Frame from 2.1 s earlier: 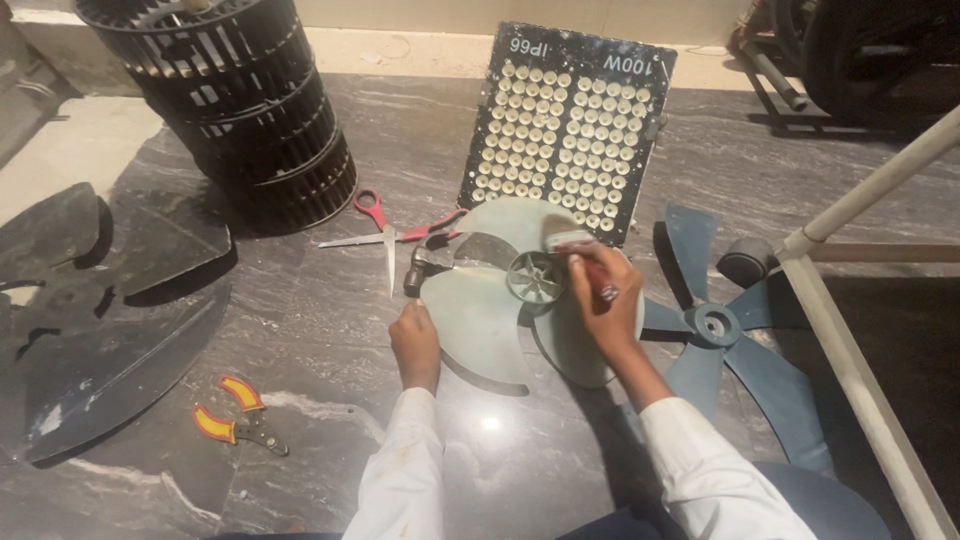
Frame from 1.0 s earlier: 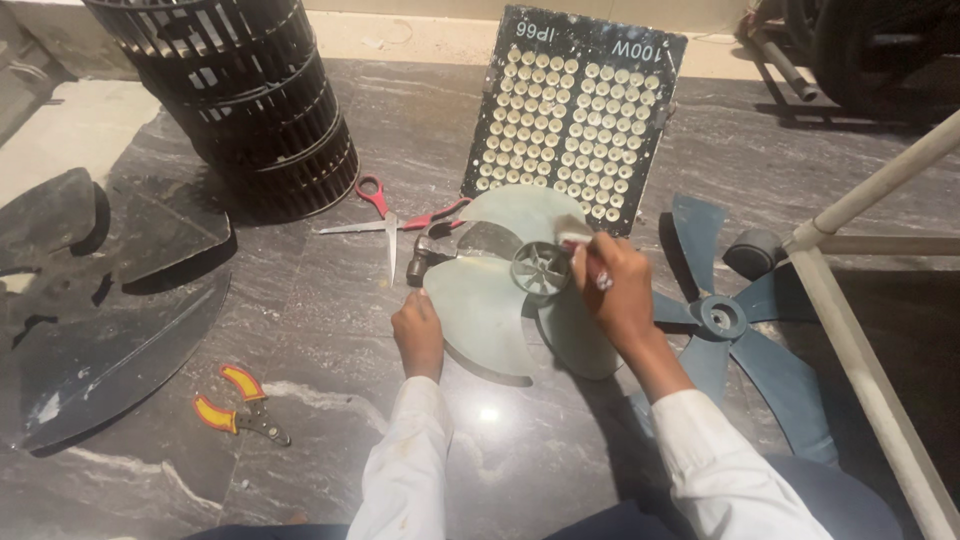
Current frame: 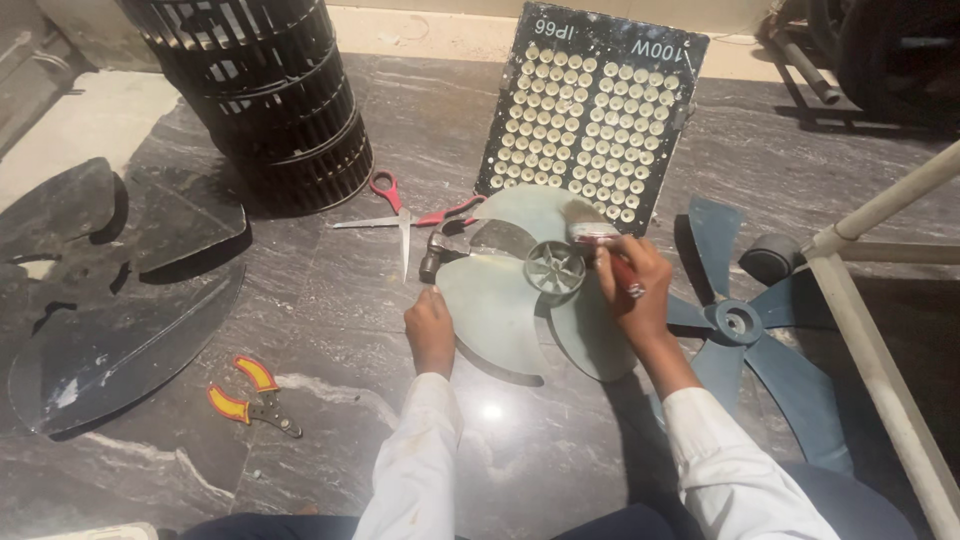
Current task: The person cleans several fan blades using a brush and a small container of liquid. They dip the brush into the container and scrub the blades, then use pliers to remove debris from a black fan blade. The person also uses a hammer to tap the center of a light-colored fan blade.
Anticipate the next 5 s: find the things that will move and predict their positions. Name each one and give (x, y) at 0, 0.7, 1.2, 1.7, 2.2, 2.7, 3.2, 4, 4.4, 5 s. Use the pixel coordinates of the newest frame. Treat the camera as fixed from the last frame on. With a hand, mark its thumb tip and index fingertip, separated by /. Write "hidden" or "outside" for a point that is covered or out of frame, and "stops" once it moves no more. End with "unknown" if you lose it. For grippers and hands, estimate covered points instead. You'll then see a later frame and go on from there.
red-handled paintbrush: (606, 253) (612, 207) (580, 237) (662, 194) (593, 233) (551, 253) (593, 216) (579, 246) (604, 237) (595, 250)
right hand: (595, 248)/(600, 243) (611, 214)/(609, 201) (601, 223)/(594, 219) (689, 193)/(672, 190) (575, 227)/(568, 240) (537, 252)/(530, 264) (602, 208)/(581, 231) (577, 226)/(569, 247) (607, 209)/(600, 249) (567, 227)/(577, 257)

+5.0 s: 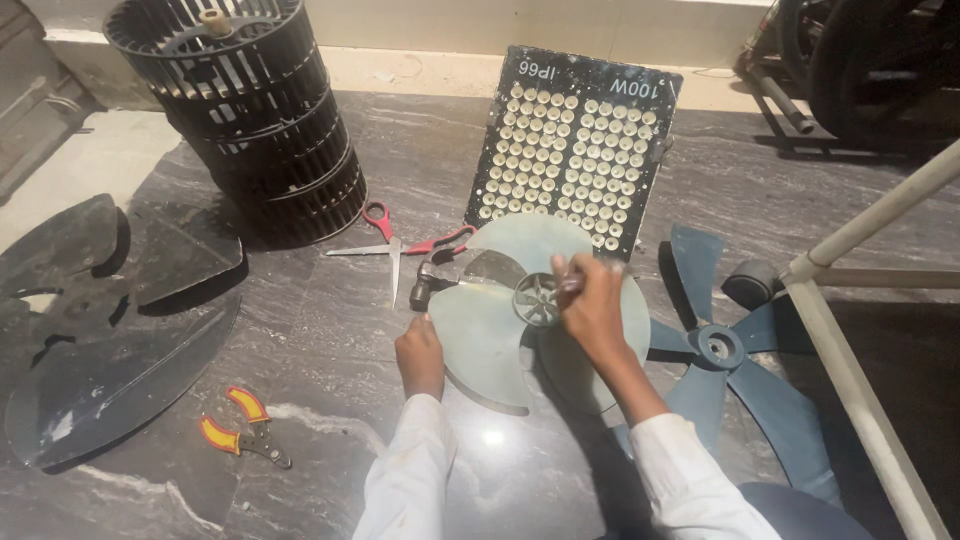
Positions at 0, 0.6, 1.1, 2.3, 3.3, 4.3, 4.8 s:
red-handled paintbrush: (578, 279) (583, 281) (610, 288) (571, 264) (575, 263) (572, 267) (579, 262)
right hand: (550, 258)/(560, 286) (560, 272)/(560, 289) (593, 255)/(604, 288) (606, 239)/(584, 270) (569, 265)/(554, 257) (566, 274)/(566, 258) (574, 268)/(572, 254)

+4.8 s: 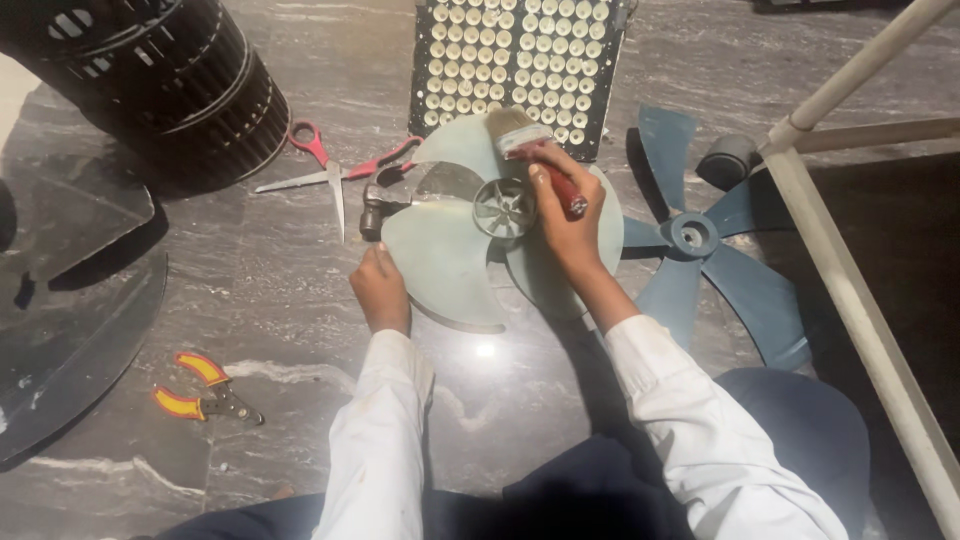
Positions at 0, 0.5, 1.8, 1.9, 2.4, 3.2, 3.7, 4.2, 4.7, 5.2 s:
red-handled paintbrush: (542, 160) (532, 165) (629, 126) (630, 131) (543, 159) (474, 175) (484, 168) (538, 166) (499, 179) (527, 151)
pale green three-blade fan: (504, 208) (502, 209) (497, 206) (489, 202) (343, 203) (348, 194) (424, 209) (421, 210) (410, 210) (411, 212)
left hand: (382, 243)/(388, 249) (382, 244)/(389, 250) (378, 245)/(385, 253) (372, 249)/(379, 256) (467, 297)/(477, 300) (414, 195)/(309, 153) (466, 213)/(395, 168) (461, 213)/(385, 170) (441, 214)/(371, 168) (451, 211)/(374, 170)
right hand: (536, 169)/(533, 153) (527, 175)/(520, 158) (629, 119)/(621, 113) (642, 115)/(637, 110) (539, 137)/(528, 138) (481, 173)/(471, 165) (494, 173)/(480, 163) (542, 158)/(533, 154) (532, 155)/(522, 161) (560, 140)/(549, 146)

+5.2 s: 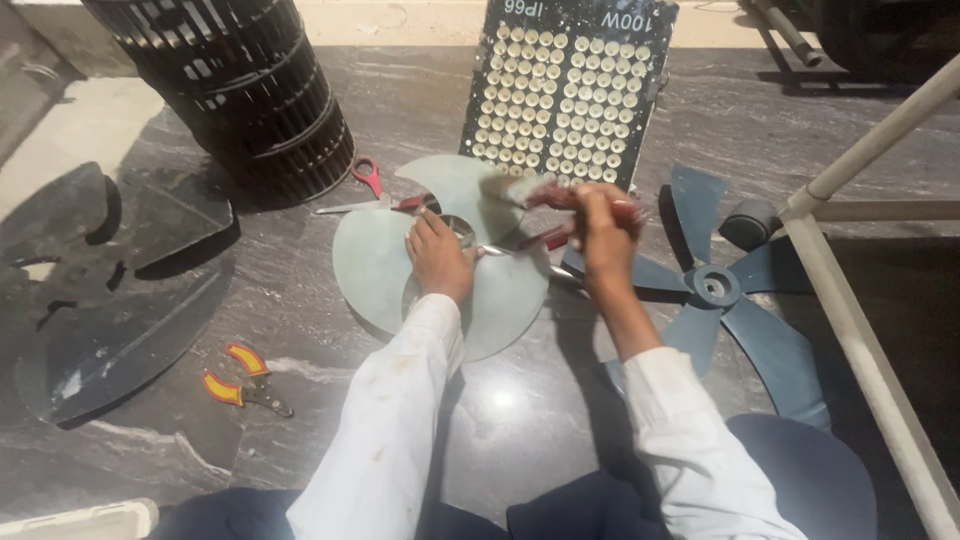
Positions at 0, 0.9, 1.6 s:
red-handled paintbrush: (558, 197) (573, 201) (677, 165)
pale green three-blade fan: (449, 243) (432, 240) (390, 255)
blue five-blade fan: (714, 285) (714, 285) (680, 288)
left hand: (484, 246)/(421, 204) (462, 243)/(402, 209) (558, 294)/(555, 266)
right hand: (588, 190)/(578, 194) (593, 180)/(573, 196) (716, 126)/(701, 136)

